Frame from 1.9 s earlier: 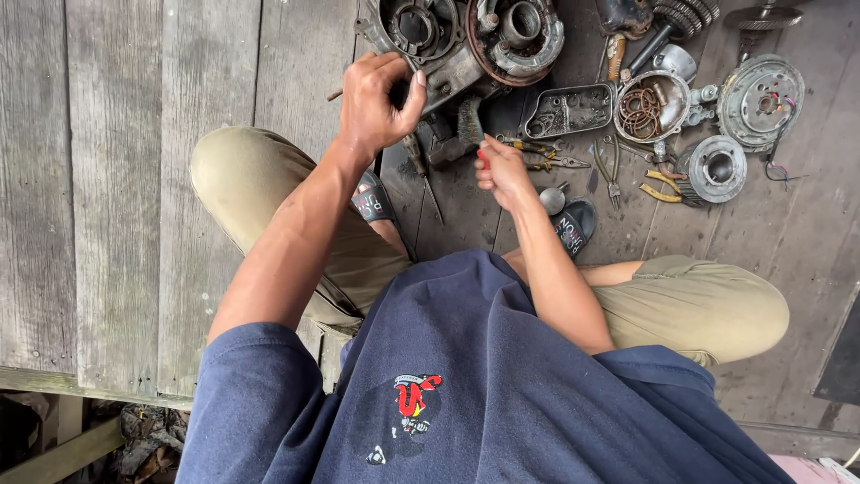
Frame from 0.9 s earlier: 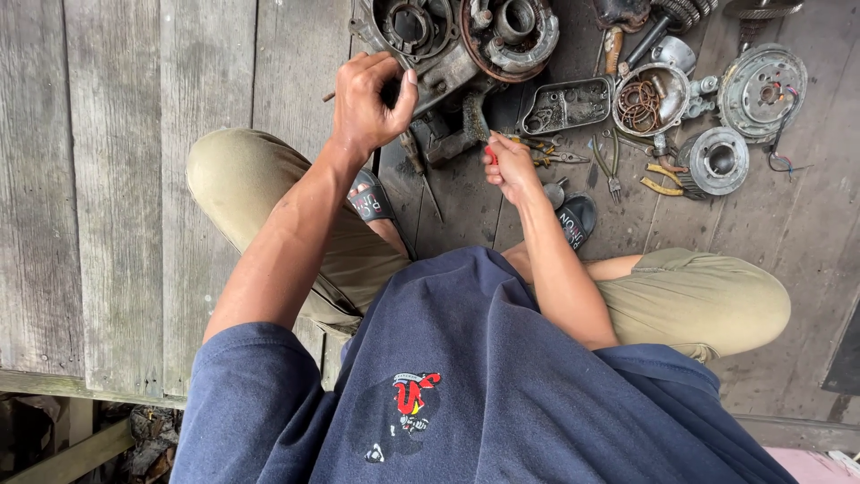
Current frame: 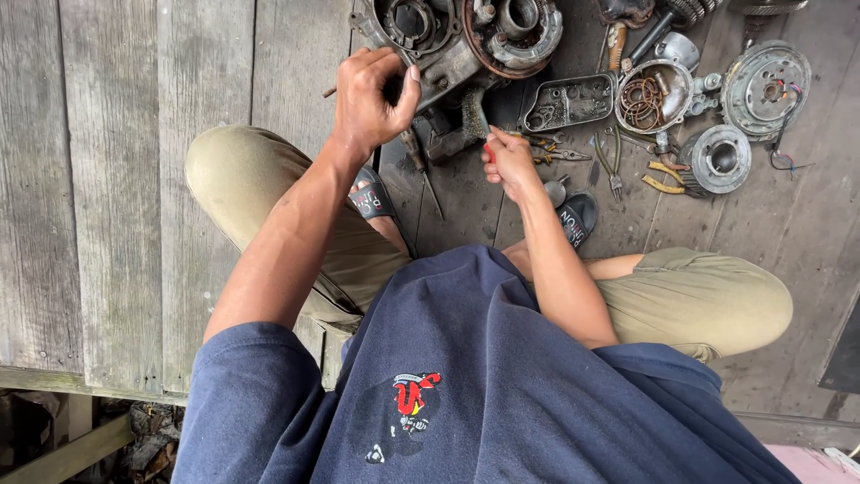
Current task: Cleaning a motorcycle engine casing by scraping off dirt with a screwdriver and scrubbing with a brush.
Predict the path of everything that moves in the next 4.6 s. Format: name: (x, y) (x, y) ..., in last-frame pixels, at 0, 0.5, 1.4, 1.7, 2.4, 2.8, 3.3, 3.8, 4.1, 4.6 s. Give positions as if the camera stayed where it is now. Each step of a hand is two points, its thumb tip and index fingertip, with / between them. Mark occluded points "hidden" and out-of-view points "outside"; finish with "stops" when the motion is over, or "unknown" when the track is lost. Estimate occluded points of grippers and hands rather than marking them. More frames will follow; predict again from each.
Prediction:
wire brush with red handle: (485, 133) (483, 134) (482, 130) (474, 139) (440, 147) (459, 151) (458, 129) (462, 130) (451, 126) (474, 116)
left hand: (413, 70)/(400, 94) (417, 73)/(400, 95) (407, 47)/(411, 95) stops
right hand: (487, 139)/(487, 125) (486, 140)/(484, 126) (482, 142)/(484, 128) (473, 148)/(473, 134) (442, 166)/(441, 149) (461, 144)/(461, 152) (465, 124)/(445, 125) (472, 123)/(451, 125) (456, 123)/(455, 125) (475, 147)/(478, 113)

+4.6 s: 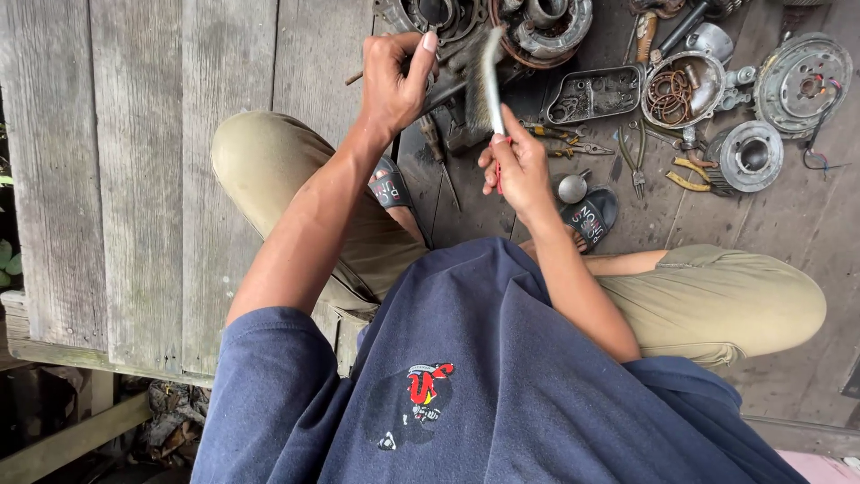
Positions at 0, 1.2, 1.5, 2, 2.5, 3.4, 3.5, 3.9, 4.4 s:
wire brush with red handle: (494, 108) (488, 96) (480, 91) (513, 92) (469, 94) (558, 40) (627, 59) (460, 119) (459, 138)
grey metal motorcycle engine casing: (480, 34) (483, 32) (484, 31) (483, 29) (482, 27) (487, 24) (488, 25) (495, 25) (491, 31)
left hand: (431, 39)/(429, 75) (427, 40)/(428, 49) (428, 38)/(429, 51) (427, 39)/(426, 53) (427, 32)/(424, 45) (428, 36)/(430, 52) (426, 39)/(431, 53) (428, 35)/(433, 50) (424, 38)/(428, 55)
right hand: (495, 140)/(499, 105) (498, 132)/(500, 105) (483, 140)/(480, 129) (479, 148)/(474, 144) (465, 140)/(463, 140) (542, 67)/(536, 51) (582, 87)/(589, 62) (480, 154)/(478, 150) (459, 179)/(458, 166)

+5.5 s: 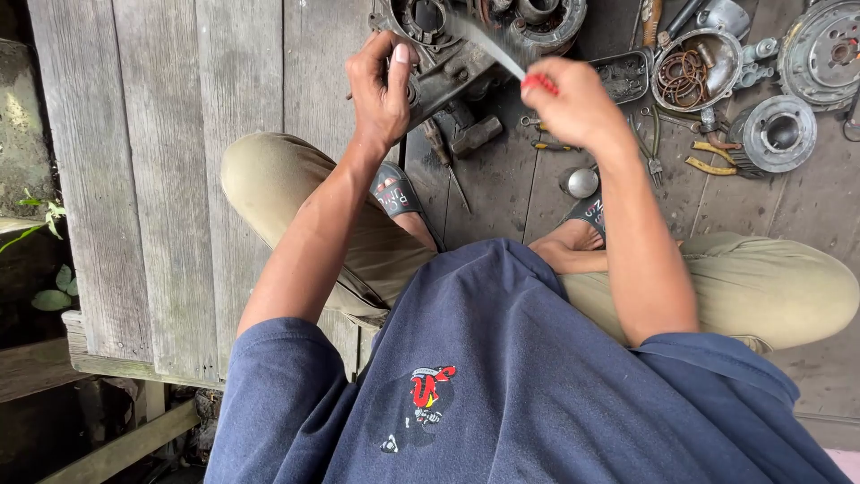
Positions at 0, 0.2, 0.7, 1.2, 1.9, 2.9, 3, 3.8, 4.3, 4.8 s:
wire brush with red handle: (504, 60) (584, 41) (558, 65) (499, 77) (478, 85) (500, 90) (548, 69) (508, 86) (616, 41) (481, 85)
left hand: (405, 50)/(414, 66) (406, 53)/(416, 67) (404, 53)/(414, 66) (402, 51)/(404, 41) (399, 48)/(402, 35) (402, 48)/(404, 34) stops
right hand: (534, 93)/(527, 88) (567, 75)/(557, 33) (517, 111)/(507, 93) (486, 131)/(480, 126) (479, 133)/(473, 132) (495, 130)/(486, 132) (533, 110)/(514, 109) (507, 118)/(490, 125) (589, 75)/(563, 73) (489, 123)/(483, 122)

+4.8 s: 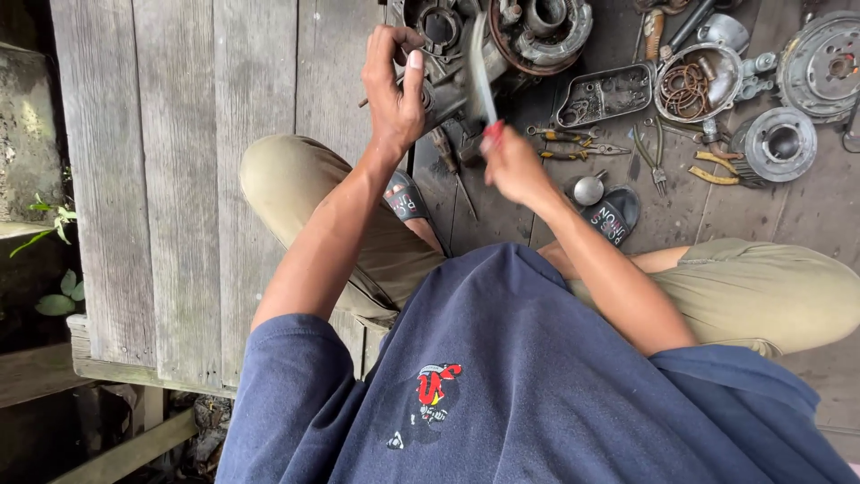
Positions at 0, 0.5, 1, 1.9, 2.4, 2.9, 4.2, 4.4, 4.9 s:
wire brush with red handle: (485, 97) (476, 110) (454, 124) (461, 116) (457, 118) (456, 117) (479, 107) (500, 94) (501, 99)
right hand: (494, 133)/(487, 132) (493, 138)/(489, 154) (473, 147)/(479, 155) (474, 163)/(481, 166) (479, 157)/(486, 163) (479, 154)/(489, 164) (501, 141)/(516, 152) (517, 136)/(534, 148) (530, 121)/(546, 125)

